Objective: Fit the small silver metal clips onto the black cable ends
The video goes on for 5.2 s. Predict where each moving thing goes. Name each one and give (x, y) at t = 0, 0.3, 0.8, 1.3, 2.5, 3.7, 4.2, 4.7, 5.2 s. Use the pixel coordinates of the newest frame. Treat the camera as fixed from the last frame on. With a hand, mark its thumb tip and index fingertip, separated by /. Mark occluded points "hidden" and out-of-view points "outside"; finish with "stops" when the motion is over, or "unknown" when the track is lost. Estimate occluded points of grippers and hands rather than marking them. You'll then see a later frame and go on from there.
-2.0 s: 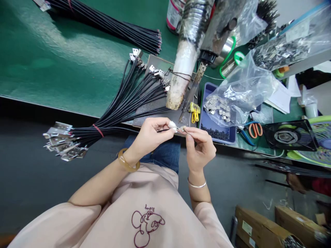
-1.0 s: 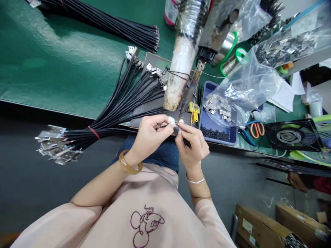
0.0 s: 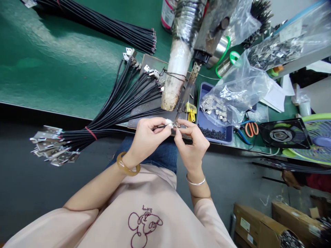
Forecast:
small silver metal clip: (176, 125) (176, 125) (176, 124) (177, 127) (176, 125) (176, 136) (178, 129) (178, 133) (178, 128)
thin silver solder wire: hidden hidden hidden hidden hidden hidden (193, 103) (204, 90) (201, 99)
left hand: (172, 127)/(173, 130) (171, 127)/(171, 132) (171, 126)/(173, 129) (171, 129)/(173, 132) (169, 126)/(170, 132) (172, 137)/(168, 144) (168, 137)/(169, 142) (173, 136)/(172, 140) (172, 132)/(170, 135)
right hand: (178, 130)/(177, 133) (178, 130)/(177, 132) (178, 130)/(176, 134) (179, 133)/(178, 135) (177, 131)/(176, 133) (182, 137)/(180, 137) (175, 135)/(176, 140) (204, 120)/(202, 123) (205, 120)/(206, 124)

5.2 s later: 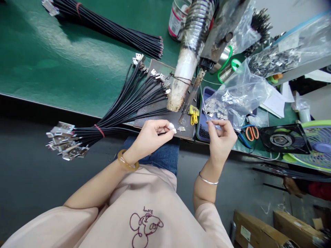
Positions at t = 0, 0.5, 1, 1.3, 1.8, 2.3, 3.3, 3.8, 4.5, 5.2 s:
small silver metal clip: (181, 129) (180, 127) (180, 129) (180, 132) (179, 128) (179, 127) (179, 139) hidden hidden hidden
thin silver solder wire: (203, 102) (192, 110) (192, 110) (192, 111) (193, 113) (191, 111) (213, 127) (208, 92) (211, 91) (193, 110)
left hand: (175, 132)/(174, 135) (176, 133)/(173, 135) (176, 134)/(173, 137) (176, 132)/(175, 135) (175, 128)/(175, 131) (174, 128)/(173, 133) (174, 138)/(175, 142) (166, 121)/(169, 120) (168, 129)/(173, 130) (176, 134)/(175, 137)
right hand: (207, 122)/(208, 125) (183, 131)/(184, 130) (180, 133)/(180, 133) (213, 136)/(214, 130) (183, 131)/(184, 133) (182, 130)/(182, 132) (217, 141)/(217, 141) (215, 114)/(216, 117) (210, 127)/(211, 130) (186, 137)/(186, 140)

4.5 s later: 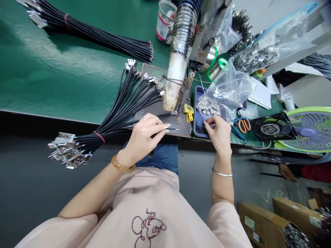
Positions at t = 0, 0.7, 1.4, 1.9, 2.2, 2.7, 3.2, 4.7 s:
small silver metal clip: hidden (179, 130) (179, 128) (184, 127) (205, 125) (195, 126) (181, 127) (178, 123)
thin silver solder wire: (203, 90) (188, 108) (187, 111) (189, 109) (202, 93) (199, 94) (189, 110) (188, 108)
left hand: (167, 128)/(172, 129) (175, 132)/(174, 135) (175, 131)/(174, 133) (174, 131)/(173, 134) (174, 137)/(175, 140) (176, 131)/(176, 132) (175, 130)/(174, 132) (173, 126)/(173, 131)
right hand: (206, 123)/(207, 126) (184, 134)/(184, 137) (183, 134)/(180, 132) (189, 133)/(188, 133) (206, 121)/(207, 124) (204, 121)/(205, 124) (183, 133)/(182, 134) (178, 132)/(179, 133)

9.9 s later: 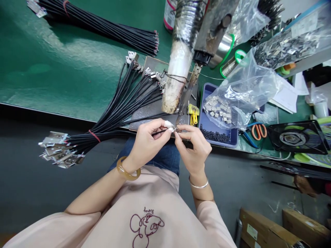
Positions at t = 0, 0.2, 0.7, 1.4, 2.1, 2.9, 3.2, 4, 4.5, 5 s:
small silver metal clip: (177, 129) (177, 128) (177, 131) (176, 140) (175, 140) (177, 132) (178, 128) (176, 132) (179, 134) (177, 131)
thin silver solder wire: hidden hidden hidden (189, 115) (191, 111) (208, 93) (198, 105) (192, 113) hidden hidden
left hand: (173, 130)/(173, 132) (174, 129)/(173, 130) (173, 133)/(174, 134) (173, 142)/(169, 146) (169, 143)/(168, 147) (172, 137)/(170, 138) (173, 135)/(169, 136) (173, 136)/(170, 137) (174, 137)/(173, 139) (172, 132)/(172, 135)
right hand: (178, 135)/(176, 139) (179, 133)/(177, 137) (180, 137)/(180, 139) (182, 140)/(181, 140) (183, 139)/(183, 141) (211, 124)/(211, 126) (193, 133)/(194, 134) (179, 134)/(178, 133) (208, 136)/(207, 129) (179, 134)/(180, 137)

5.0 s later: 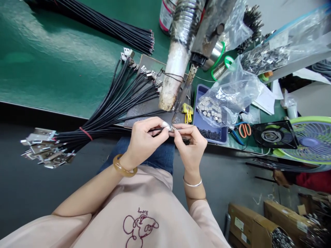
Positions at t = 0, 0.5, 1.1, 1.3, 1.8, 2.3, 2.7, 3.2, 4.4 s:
black cable: hidden hidden hidden hidden hidden (108, 130) (111, 130) (116, 130) (115, 130)
small silver metal clip: (173, 128) (172, 126) (173, 130) (174, 139) hidden hidden hidden hidden hidden
small silver metal clip: hidden hidden hidden hidden hidden hidden (214, 117) (173, 128) (173, 127)
thin silver solder wire: hidden hidden (185, 114) (212, 126) (202, 87) (202, 86) (206, 94) (183, 108) (186, 109)
left hand: (167, 129)/(168, 132) (167, 126)/(168, 130) (166, 130)/(168, 134) (167, 137)/(170, 140) (160, 116)/(163, 118) (161, 132)/(166, 134) (166, 134)/(169, 136) (170, 133)/(169, 136) (170, 138)/(163, 145)
right hand: (175, 131)/(175, 134) (176, 128)/(175, 131) (180, 131)/(180, 132) (220, 143)/(223, 142) (207, 116)/(208, 118) (207, 115)/(205, 116) (213, 120)/(216, 126) (175, 133)/(172, 132) (177, 134)/(173, 132)

